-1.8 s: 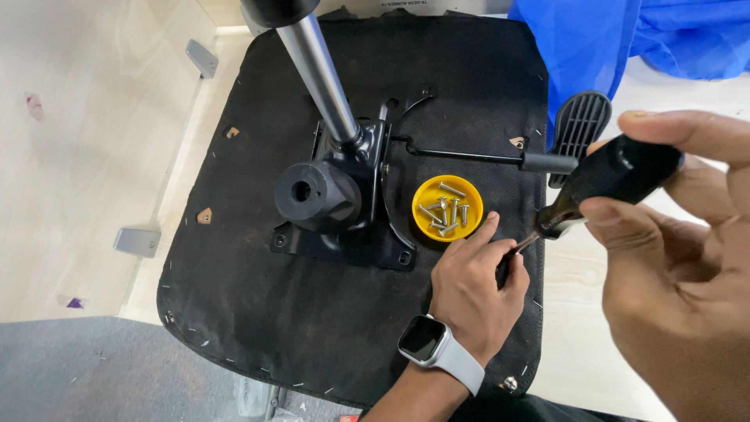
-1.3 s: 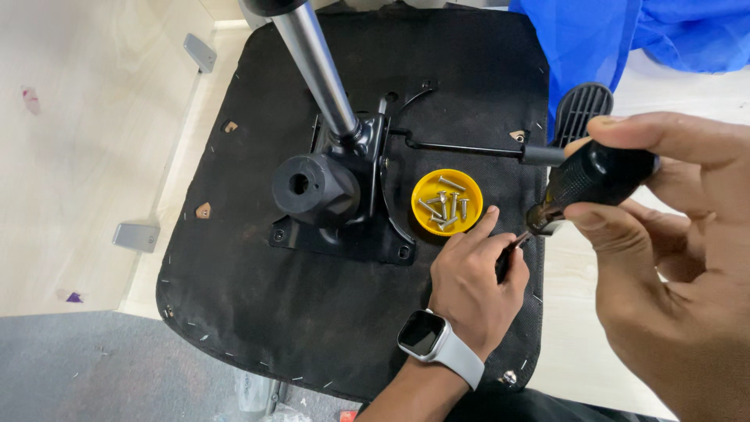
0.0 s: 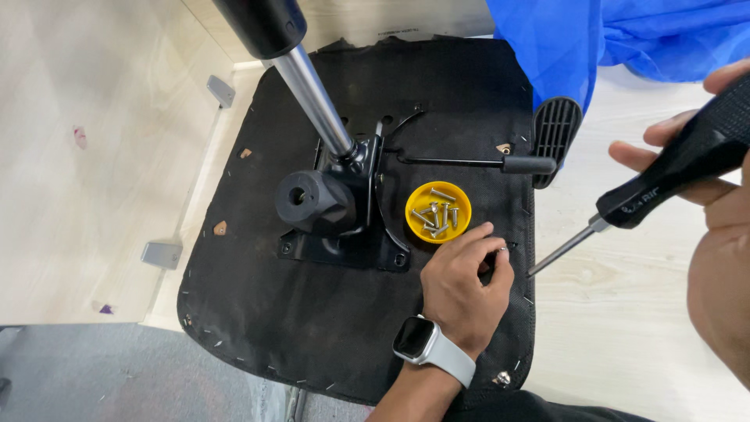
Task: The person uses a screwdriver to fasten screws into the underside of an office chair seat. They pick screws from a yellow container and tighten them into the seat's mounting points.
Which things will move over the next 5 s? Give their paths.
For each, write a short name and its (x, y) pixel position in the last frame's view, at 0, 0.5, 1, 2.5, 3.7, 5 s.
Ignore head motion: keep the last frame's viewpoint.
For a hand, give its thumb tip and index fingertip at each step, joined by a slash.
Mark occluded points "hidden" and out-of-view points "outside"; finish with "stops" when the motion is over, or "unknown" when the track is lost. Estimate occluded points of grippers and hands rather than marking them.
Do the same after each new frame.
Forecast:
black-handled screwdriver: (662, 182) (593, 165) (579, 168) (409, 237) (263, 253) (108, 258)
silver screw: hidden hidden hidden (344, 277) (234, 298) (199, 291)
left hand: (504, 251)/(498, 240) (457, 216)/(447, 212) (437, 183)/(421, 204) (349, 288)/(344, 268) (236, 307)/(231, 286) (200, 299)/(197, 279)
right hand: (728, 106)/(684, 88) (625, 117)/(588, 132) (605, 121)/(557, 92) (418, 226)/(408, 133) (253, 253)/(273, 190) (106, 253)/(102, 189)

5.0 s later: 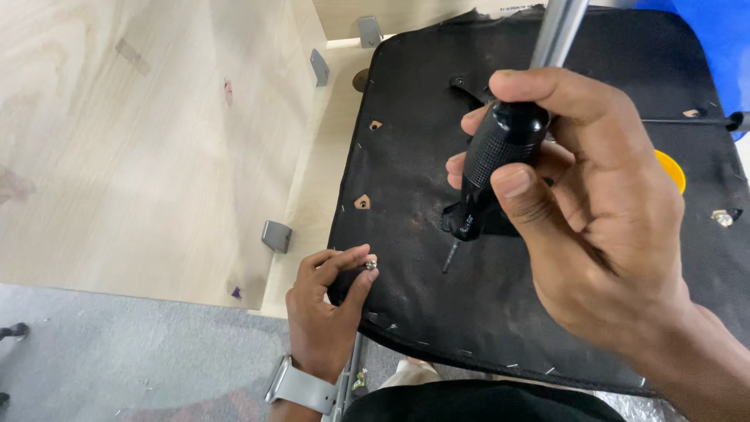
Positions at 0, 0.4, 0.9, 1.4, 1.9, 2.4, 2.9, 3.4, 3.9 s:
black-handled screwdriver: (484, 178) (375, 196) (310, 220) (287, 226) (261, 228) (246, 229) (222, 231) (206, 224) (228, 218)
silver screw: (370, 265) (347, 289) (341, 287) (340, 291) (339, 294) (300, 287) (301, 285) stops
left hand: (373, 273)/(366, 251) (345, 292)/(344, 271) (343, 294)/(341, 271) (343, 300)/(338, 279) (346, 301)/(342, 281) (351, 306)/(342, 293) (345, 293)/(340, 285) (347, 298)/(335, 283) (349, 299)/(343, 286)
right hand: (500, 169)/(513, 85) (383, 200)/(393, 123) (321, 238)/(319, 170) (298, 243)/(291, 181) (272, 247)/(260, 187) (242, 259)/(240, 194) (222, 263)/(206, 219) (224, 259)/(189, 228) (242, 249)/(212, 186)

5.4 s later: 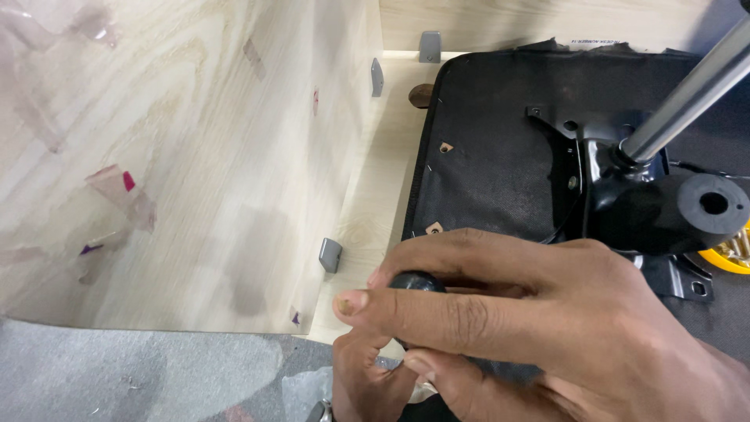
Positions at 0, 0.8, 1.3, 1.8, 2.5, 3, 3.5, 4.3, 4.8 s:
black-handled screwdriver: (416, 299) (425, 320) (416, 325) (425, 320) (424, 331) (402, 318) (402, 303) (424, 282) (433, 288)
left hand: (436, 348)/(421, 321) (437, 327)/(425, 319) (416, 329)/(418, 320) (435, 349)/(417, 326) (435, 340)/(426, 329) (427, 330)/(426, 324) (420, 332)/(409, 310) (426, 342)/(423, 320) (420, 338)/(418, 315)
right hand: (425, 358)/(375, 312) (415, 369)/(378, 313) (405, 390)/(355, 297) (413, 387)/(397, 298) (407, 374)/(340, 302) (434, 364)/(346, 280) (429, 348)/(343, 313) (400, 360)/(395, 233) (430, 337)/(392, 272)

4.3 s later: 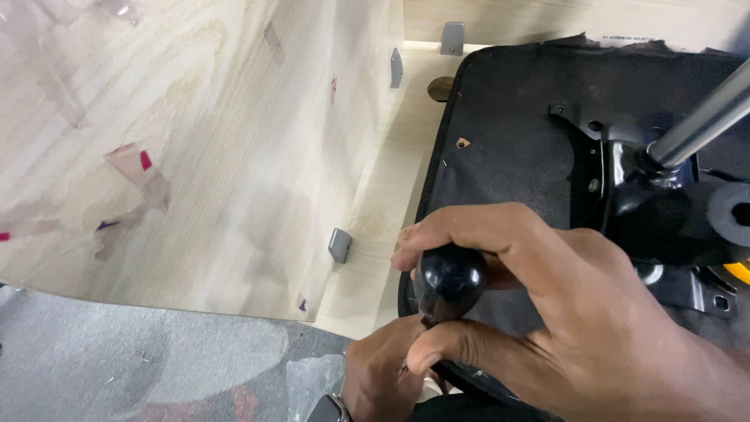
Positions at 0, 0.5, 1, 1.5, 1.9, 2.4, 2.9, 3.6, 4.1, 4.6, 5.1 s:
black-handled screwdriver: (448, 285) (458, 291) (433, 298) (424, 296) (414, 313) (429, 298) (410, 288) (435, 292) (421, 292) (416, 303) (425, 305)
left hand: (437, 341)/(435, 319) (431, 338)/(431, 315) (432, 337)/(431, 324) (427, 332)/(428, 315) (434, 342)/(430, 313) (429, 333)/(420, 333) (435, 329)/(432, 319) (441, 332)/(426, 316) (443, 336)/(422, 316) (432, 339)/(422, 328) (437, 336)/(423, 331)
right hand: (418, 364)/(420, 231) (451, 342)/(416, 273) (448, 347)/(351, 310) (445, 342)/(379, 302) (426, 354)/(389, 286) (414, 338)/(412, 262) (434, 319)/(404, 256) (425, 338)/(419, 260) (442, 335)/(407, 276) (430, 347)/(397, 265) (445, 335)/(395, 268)

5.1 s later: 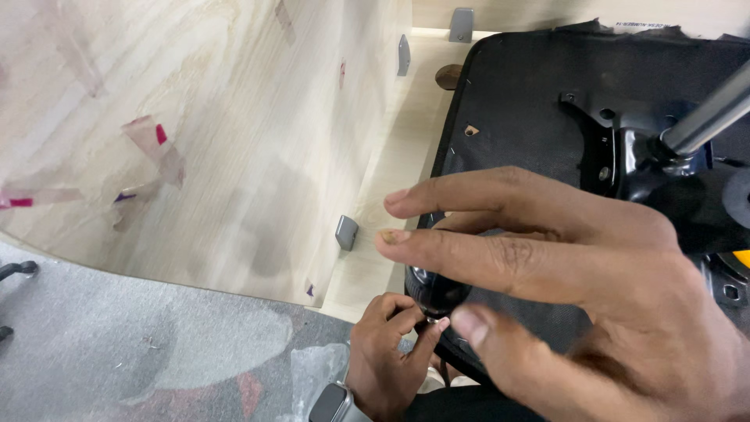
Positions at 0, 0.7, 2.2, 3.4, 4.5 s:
black-handled screwdriver: (438, 285) (435, 265) (451, 262) (452, 257) (476, 261)
right hand: (458, 315)/(409, 248) (444, 304)/(423, 243) (486, 268)/(451, 224) (489, 258)/(459, 215) (471, 292)/(486, 209)

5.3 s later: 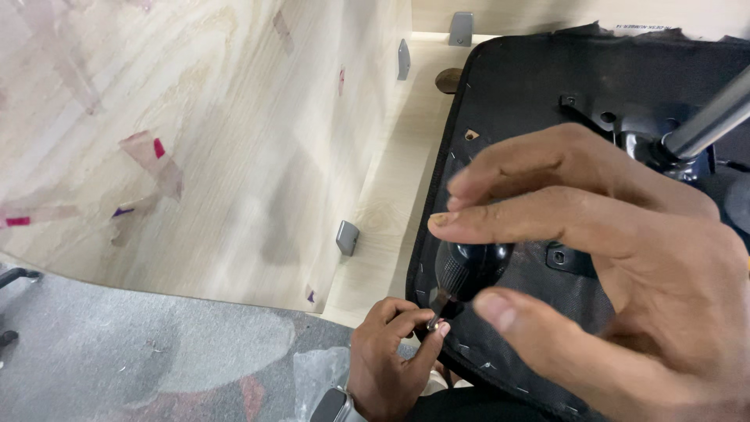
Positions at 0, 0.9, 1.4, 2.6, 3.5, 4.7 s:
right hand: (479, 290)/(458, 226) (502, 289)/(485, 231) (502, 283)/(460, 236) (494, 269)/(487, 206) (507, 285)/(471, 229) (510, 296)/(465, 226)

